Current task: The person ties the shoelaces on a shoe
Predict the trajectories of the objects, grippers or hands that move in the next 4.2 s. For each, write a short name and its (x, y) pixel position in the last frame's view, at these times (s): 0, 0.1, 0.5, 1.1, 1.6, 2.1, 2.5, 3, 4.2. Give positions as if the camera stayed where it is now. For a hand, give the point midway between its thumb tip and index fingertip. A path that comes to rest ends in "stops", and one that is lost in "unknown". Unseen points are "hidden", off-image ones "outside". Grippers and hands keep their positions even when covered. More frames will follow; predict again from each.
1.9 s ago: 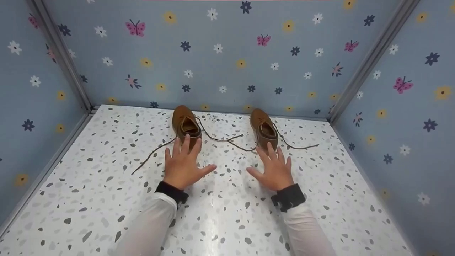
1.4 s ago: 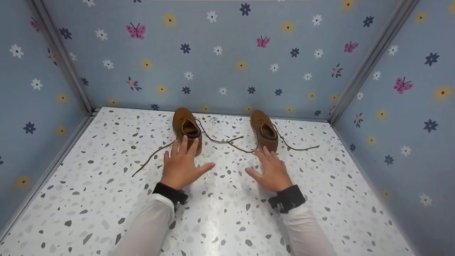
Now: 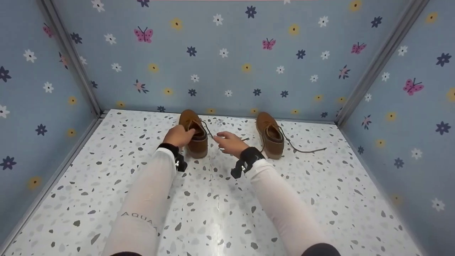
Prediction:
brown suede shoe: (193, 133) (194, 133) (194, 133) (204, 146) (209, 157) (213, 165) (214, 165) (219, 171) (232, 175)
brown shoelace: (196, 122) (196, 123) (195, 122) (204, 133) (210, 143) (212, 152) (214, 152) (220, 158) (233, 161)
left hand: (185, 130) (184, 130) (181, 131) (192, 143) (196, 155) (201, 164) (201, 164) (206, 171) (209, 169)
right hand: (210, 132) (209, 131) (208, 133) (211, 137) (213, 145) (219, 159) (221, 163) (227, 172) (250, 162)

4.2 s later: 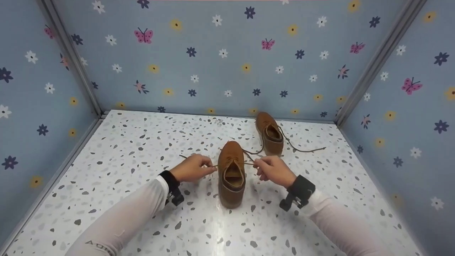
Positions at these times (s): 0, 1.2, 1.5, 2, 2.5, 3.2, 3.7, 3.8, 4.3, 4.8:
left hand: (209, 168) (208, 145) (210, 147) (211, 145) (209, 141) (218, 135) (227, 130) (231, 130) (232, 137) (234, 137)
right hand: (250, 162) (256, 151) (251, 155) (254, 150) (259, 140) (264, 129) (264, 127) (265, 127) (264, 127) (258, 123)

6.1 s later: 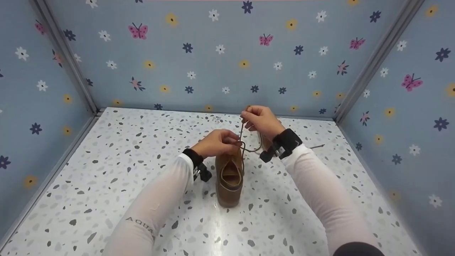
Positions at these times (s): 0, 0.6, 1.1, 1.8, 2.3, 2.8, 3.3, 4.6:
right hand: (238, 113) (236, 112) (234, 118) (244, 132) (240, 152) (240, 156) (250, 153) (258, 147)

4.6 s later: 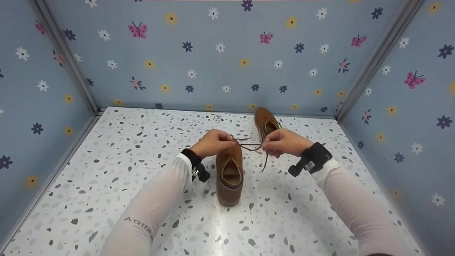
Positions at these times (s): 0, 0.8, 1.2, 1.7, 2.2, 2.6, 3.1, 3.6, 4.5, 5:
brown shoelace: (239, 146) (238, 149) (236, 149) (234, 151) (232, 152) stops
right hand: (258, 146) (252, 140) (246, 143) (238, 151) (230, 155) (230, 156) (241, 147) (235, 145) (233, 151) (236, 145)

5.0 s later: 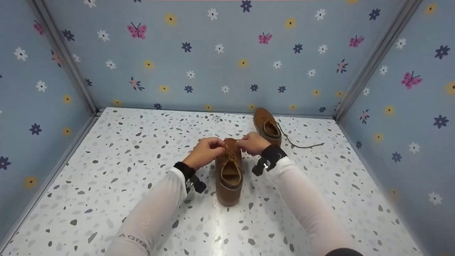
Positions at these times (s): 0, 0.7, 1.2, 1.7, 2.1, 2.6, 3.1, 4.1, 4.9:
left hand: (220, 146) (220, 144) (220, 143) (216, 141) (213, 138) (210, 135) (204, 133) (202, 135) (202, 138)
right hand: (235, 145) (239, 132) (245, 126) (249, 127) (243, 132) (249, 128) (255, 127) (268, 127) (280, 129)

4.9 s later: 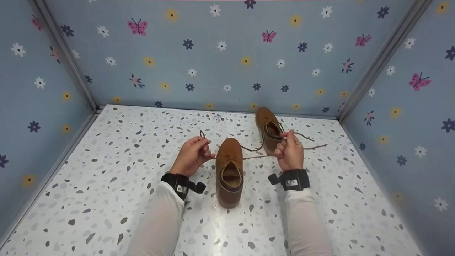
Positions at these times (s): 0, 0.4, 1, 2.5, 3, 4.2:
left hand: (203, 138) (202, 140) (201, 141) (204, 140) (204, 139) (207, 151)
right hand: (283, 130) (285, 130) (286, 132) (259, 140) (257, 140) (259, 147)

